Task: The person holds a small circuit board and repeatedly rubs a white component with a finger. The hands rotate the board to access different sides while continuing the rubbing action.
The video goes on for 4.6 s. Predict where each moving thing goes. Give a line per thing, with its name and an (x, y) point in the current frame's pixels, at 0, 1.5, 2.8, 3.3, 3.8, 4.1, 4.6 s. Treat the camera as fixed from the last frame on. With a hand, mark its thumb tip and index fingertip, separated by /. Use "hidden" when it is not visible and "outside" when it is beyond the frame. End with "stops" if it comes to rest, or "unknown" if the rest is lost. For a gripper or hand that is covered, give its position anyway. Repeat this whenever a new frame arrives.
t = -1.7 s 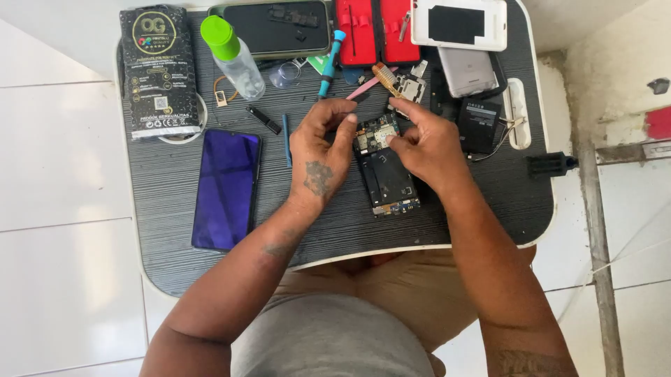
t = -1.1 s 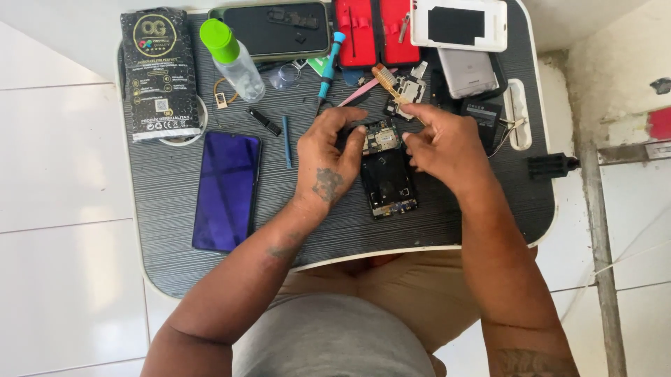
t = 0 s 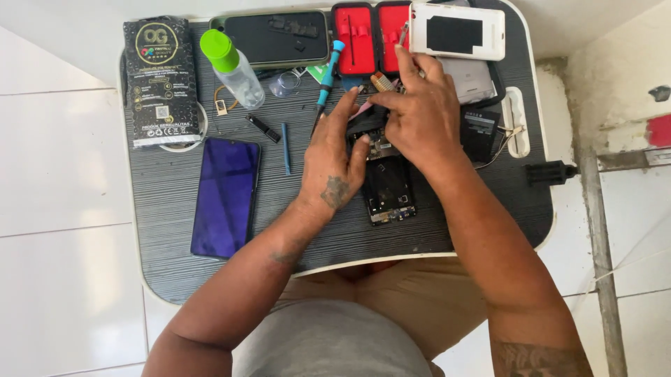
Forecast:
tiny phone component: hidden (369, 90) (389, 116) (375, 134) (373, 142) stops
left hand: (365, 135)/(352, 92) (366, 140)/(343, 88) (364, 136)/(357, 102) (372, 142)/(370, 128) (366, 141)/(364, 119) (361, 141)/(360, 116) (361, 144)/(360, 112)
right hand: (395, 106)/(371, 97) (360, 98)/(366, 82) (384, 126)/(390, 109) (380, 135)/(382, 131) (374, 145)/(376, 136) (373, 144)/(373, 135) (379, 139)/(379, 136)

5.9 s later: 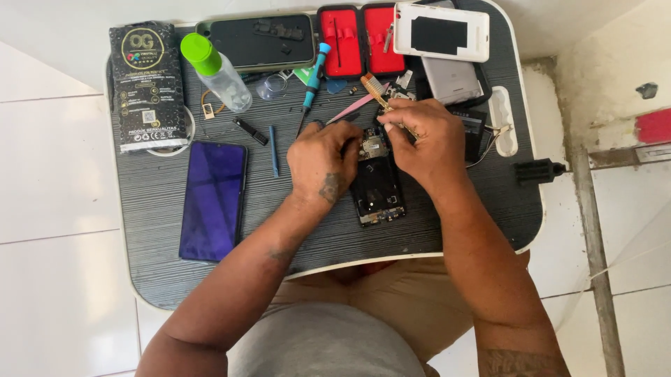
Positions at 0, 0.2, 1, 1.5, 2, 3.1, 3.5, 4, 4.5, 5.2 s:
right hand: (388, 125)/(382, 119) (386, 125)/(379, 119) (383, 128)/(379, 120) (384, 126)/(377, 118) (383, 152)/(376, 142) (377, 158)/(371, 149) stops

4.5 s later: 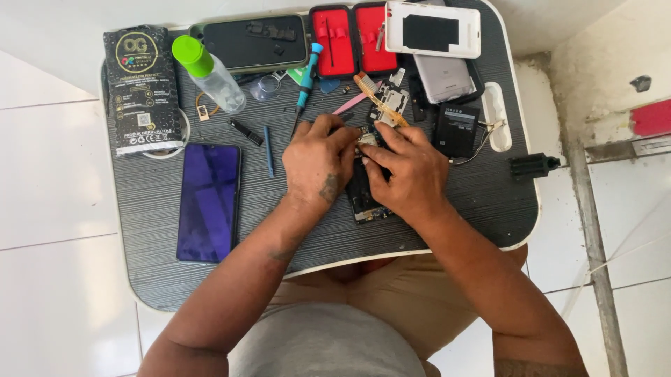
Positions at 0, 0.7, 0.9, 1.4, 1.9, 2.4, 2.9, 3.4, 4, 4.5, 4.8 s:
small circuit board: (366, 140) (365, 140) (363, 140) (358, 143) (358, 143) (359, 143) (358, 144) (359, 140) (360, 126) (356, 135) (354, 142)
left hand: (351, 141)/(355, 136) (347, 138)/(354, 135) (346, 139)/(354, 133) (356, 165)/(348, 122) (354, 190)/(354, 114) (357, 198)/(354, 109) (347, 206)/(353, 110) (350, 203)/(349, 107) (346, 145)/(311, 92) (340, 141)/(328, 102) (343, 136)/(343, 119)
right hand: (369, 157)/(362, 145) (367, 158)/(361, 146) (366, 160)/(362, 149) (367, 158)/(362, 148) (372, 153)/(368, 140) (377, 149)/(372, 123) (387, 142)/(389, 93) (379, 149)/(396, 97) (383, 143)/(422, 82) (361, 145)/(367, 92) (357, 149)/(357, 89)

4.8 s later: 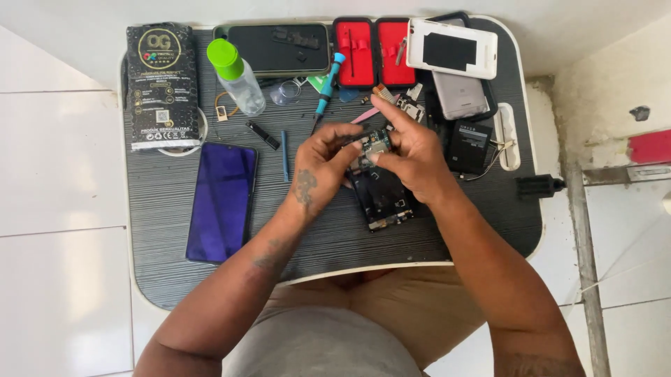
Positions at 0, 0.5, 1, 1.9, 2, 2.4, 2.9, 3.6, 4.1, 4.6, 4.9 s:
small circuit board: (370, 151) (371, 167) (371, 167) (372, 168) (371, 169) (370, 170) (371, 172) (372, 174) (370, 176) stops
opened black phone chassis: (379, 185) (388, 194) (387, 195) (385, 198) (383, 199) (378, 203) (373, 205) (372, 206) (368, 208) (361, 209) (362, 209)
left hand: (360, 145)/(360, 128) (365, 155)/(366, 154) (369, 159)/(368, 145) (370, 158)/(369, 148) (368, 159)/(366, 149) (370, 159)/(372, 150) (369, 161)/(378, 152) (370, 157)/(375, 153) stops
right hand: (372, 159)/(377, 100) (377, 171)/(375, 101) (376, 171)/(376, 102) (376, 171)/(375, 99) (378, 174)/(376, 109) (377, 170)/(375, 111) (380, 171)/(371, 125) (376, 165)/(364, 126) (378, 167)/(364, 134) (383, 174)/(370, 122) (379, 172)/(366, 123)

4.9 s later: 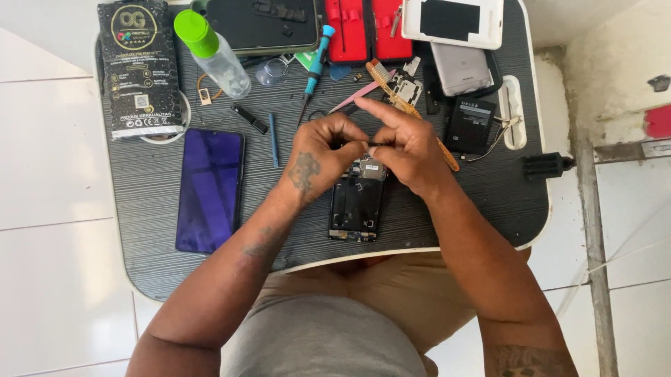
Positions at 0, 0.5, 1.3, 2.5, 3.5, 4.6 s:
left hand: (360, 139)/(368, 139) (361, 139)/(367, 131) (363, 145)/(370, 134) (360, 151)/(368, 112) (355, 151)/(361, 114) (353, 150)/(361, 101)
right hand: (375, 155)/(360, 102) (377, 156)/(364, 100) (377, 150)/(362, 102) (377, 150)/(363, 103) (374, 157)/(363, 99) (376, 154)/(372, 91)

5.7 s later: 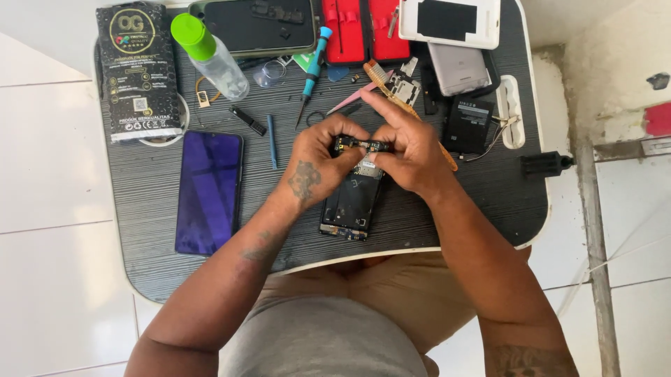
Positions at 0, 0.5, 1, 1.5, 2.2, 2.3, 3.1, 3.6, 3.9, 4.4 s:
small circuit board: (363, 156) (362, 155) (366, 146) (370, 146) (376, 139) (377, 139) (370, 141) stops
opened black phone chassis: (353, 193) (351, 192) (348, 178) (350, 177) (348, 166) stops
left hand: (362, 145)/(369, 134) (359, 147)/(360, 110) (359, 149)/(359, 112) (357, 153)/(360, 98) (351, 153)/(355, 104) (350, 153)/(354, 105) (366, 153)/(357, 117) (366, 150)/(354, 119) stops
right hand: (373, 161)/(366, 94) (373, 159)/(367, 92) (381, 147)/(374, 96) (383, 140)/(379, 100) (393, 136)/(388, 100) (392, 138)/(387, 103) (386, 148)/(377, 108) (378, 151)/(370, 107) (370, 153)/(367, 99) (370, 153)/(365, 97)

